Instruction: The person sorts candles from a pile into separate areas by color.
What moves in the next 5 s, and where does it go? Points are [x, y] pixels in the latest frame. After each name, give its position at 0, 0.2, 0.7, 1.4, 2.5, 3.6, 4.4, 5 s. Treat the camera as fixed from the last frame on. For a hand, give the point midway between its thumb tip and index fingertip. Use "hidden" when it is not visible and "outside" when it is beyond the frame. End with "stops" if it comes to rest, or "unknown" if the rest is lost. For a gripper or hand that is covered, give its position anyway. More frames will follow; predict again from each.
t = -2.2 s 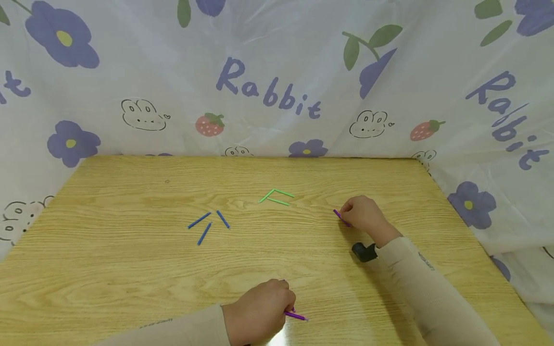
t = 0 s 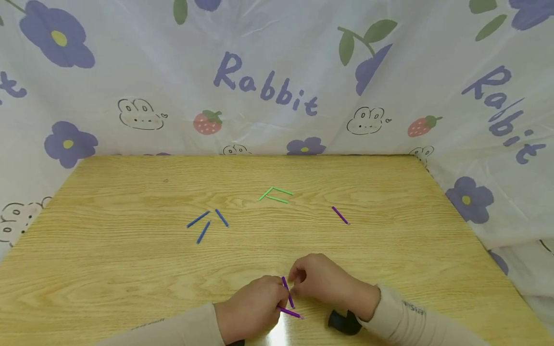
purple candle: [288, 292] [288, 292] [290, 290] [290, 285] [304, 254] [337, 220] [345, 209] [346, 209]
right hand: [283, 285] [281, 287] [283, 285] [284, 287] [300, 252] [328, 215] [337, 207] [338, 210]

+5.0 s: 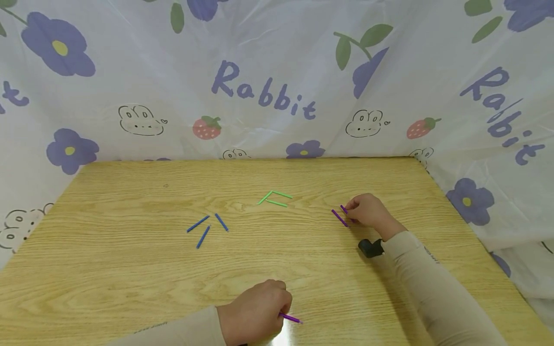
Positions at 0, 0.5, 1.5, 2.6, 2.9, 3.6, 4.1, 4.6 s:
purple candle: [291, 318] [291, 318] [291, 318] [292, 318] [291, 313] [290, 283] [289, 262] [293, 244]
left hand: [269, 315] [270, 315] [272, 315] [271, 317] [274, 312] [275, 285] [275, 265] [280, 247]

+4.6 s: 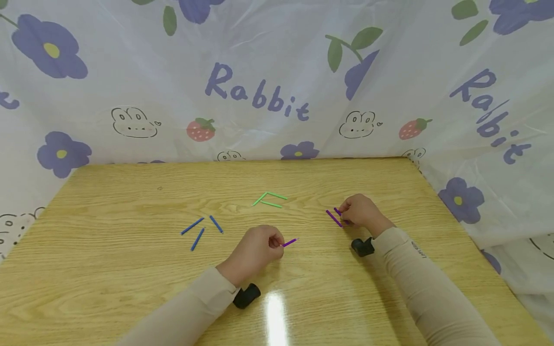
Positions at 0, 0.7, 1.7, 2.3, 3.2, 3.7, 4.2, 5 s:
purple candle: [287, 244] [298, 232] [307, 228] [313, 222] [319, 218] [320, 217] stops
left hand: [274, 248] [287, 236] [298, 230] [305, 223] [310, 219] stops

